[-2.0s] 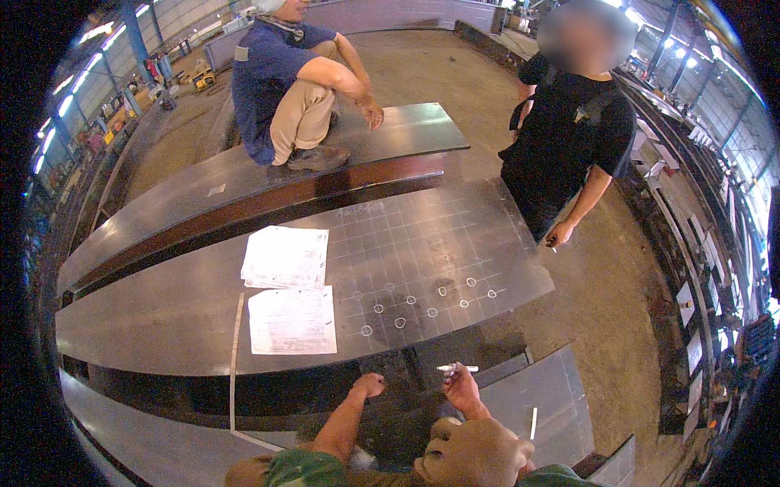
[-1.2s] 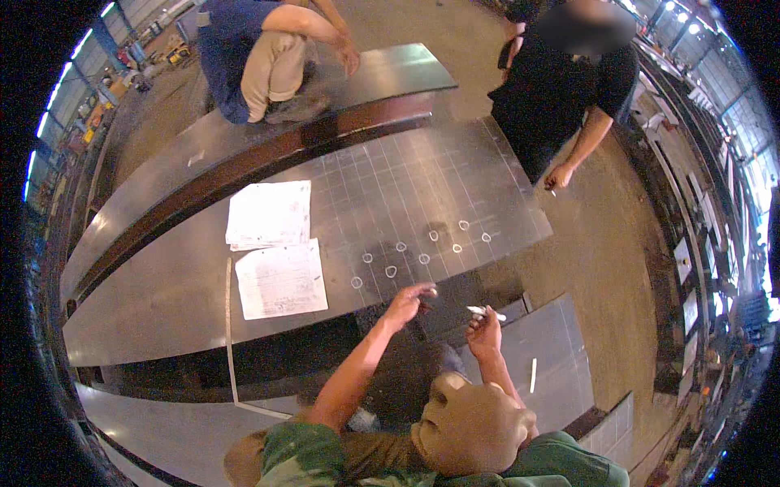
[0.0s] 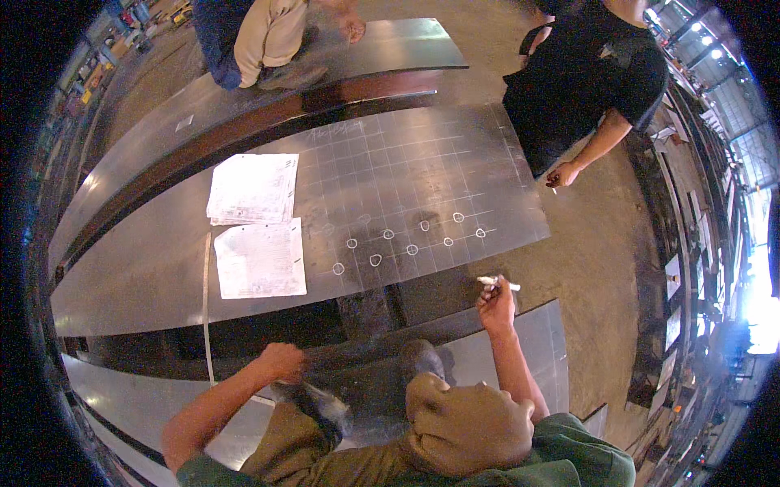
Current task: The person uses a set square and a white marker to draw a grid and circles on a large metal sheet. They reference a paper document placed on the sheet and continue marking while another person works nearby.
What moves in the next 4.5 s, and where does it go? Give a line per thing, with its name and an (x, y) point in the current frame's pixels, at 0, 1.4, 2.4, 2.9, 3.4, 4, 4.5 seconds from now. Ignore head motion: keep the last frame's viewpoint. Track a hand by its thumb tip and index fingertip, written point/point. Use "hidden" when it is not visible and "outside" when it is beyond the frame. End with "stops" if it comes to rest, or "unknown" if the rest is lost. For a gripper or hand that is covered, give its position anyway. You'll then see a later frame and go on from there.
white marker pen: (498, 284) (487, 189) (487, 189) (466, 192) (451, 194) (457, 195) (446, 192)
left hand: (300, 375)/(303, 367) (283, 390)/(279, 387) (286, 390)/(283, 386) stops
right hand: (501, 276)/(495, 281) (477, 188)/(484, 194) (478, 189)/(484, 194) (456, 193)/(462, 194) (442, 197)/(447, 197) (447, 199)/(452, 198) (435, 196)/(440, 196)

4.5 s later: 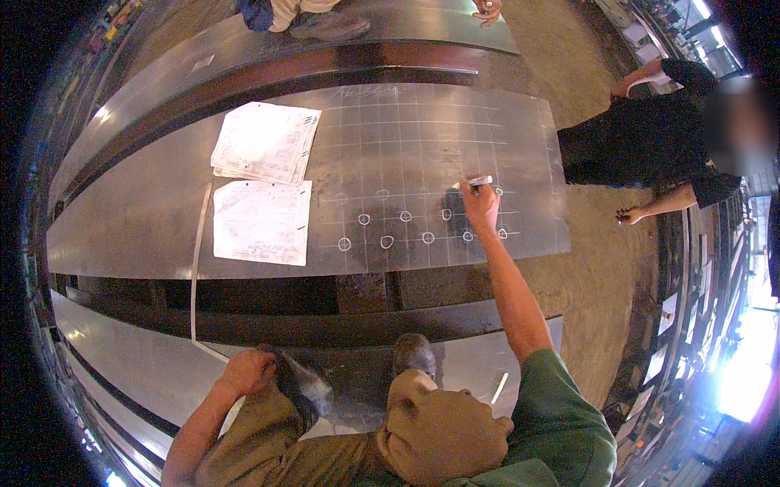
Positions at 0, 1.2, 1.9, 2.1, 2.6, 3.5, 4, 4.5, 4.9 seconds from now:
white marker pen: (475, 181) (447, 186) (420, 182) (403, 183) (401, 188) (363, 185) (356, 186) (349, 192) (362, 264)
left hand: (272, 369)/(270, 362) (275, 371)/(274, 365) (276, 372)/(274, 367) (275, 374)/(275, 368) (277, 378)/(276, 372) (276, 383)/(275, 375) (275, 387)/(276, 378) (274, 381)/(276, 371) (264, 319)/(271, 303)
right hand: (463, 184)/(469, 185) (437, 190)/(444, 188) (408, 188)/(415, 184) (391, 188)/(401, 188) (391, 193)/(399, 190) (355, 191)/(362, 188) (347, 194)/(355, 191) (345, 198)/(355, 195) (348, 267)/(350, 263)

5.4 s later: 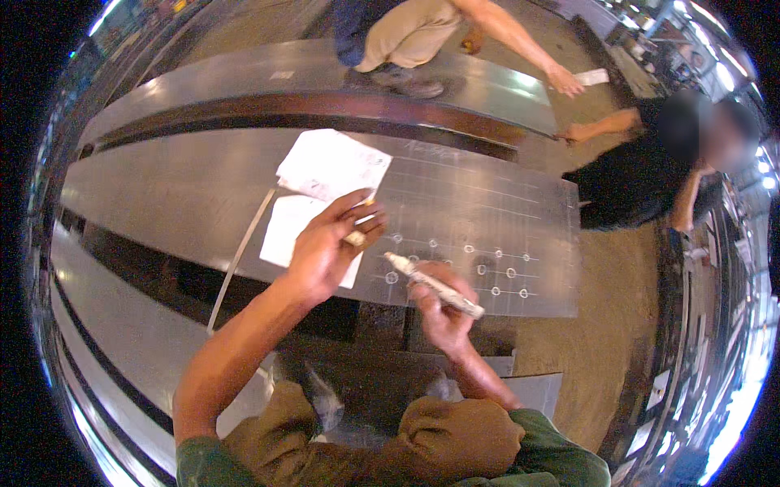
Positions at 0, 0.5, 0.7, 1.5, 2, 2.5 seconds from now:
white marker pen: (435, 286) (428, 290) (440, 286) (449, 301) (451, 335) (443, 155)
cigarette: (369, 201) (400, 215) (412, 213) (399, 270) hidden hidden
small white marker cap: (355, 239) (383, 254) (399, 260) hidden hidden hidden
left hand: (356, 221)/(367, 197) (385, 233)/(401, 208) (391, 234)/(402, 204) (391, 293)/(398, 282) (337, 347)/(342, 344) (337, 337)/(339, 335)
right hand: (416, 289)/(416, 276) (412, 292)/(418, 273) (415, 283)/(415, 271) (445, 294)/(435, 300) (453, 328)/(444, 335) (428, 175)/(445, 179)

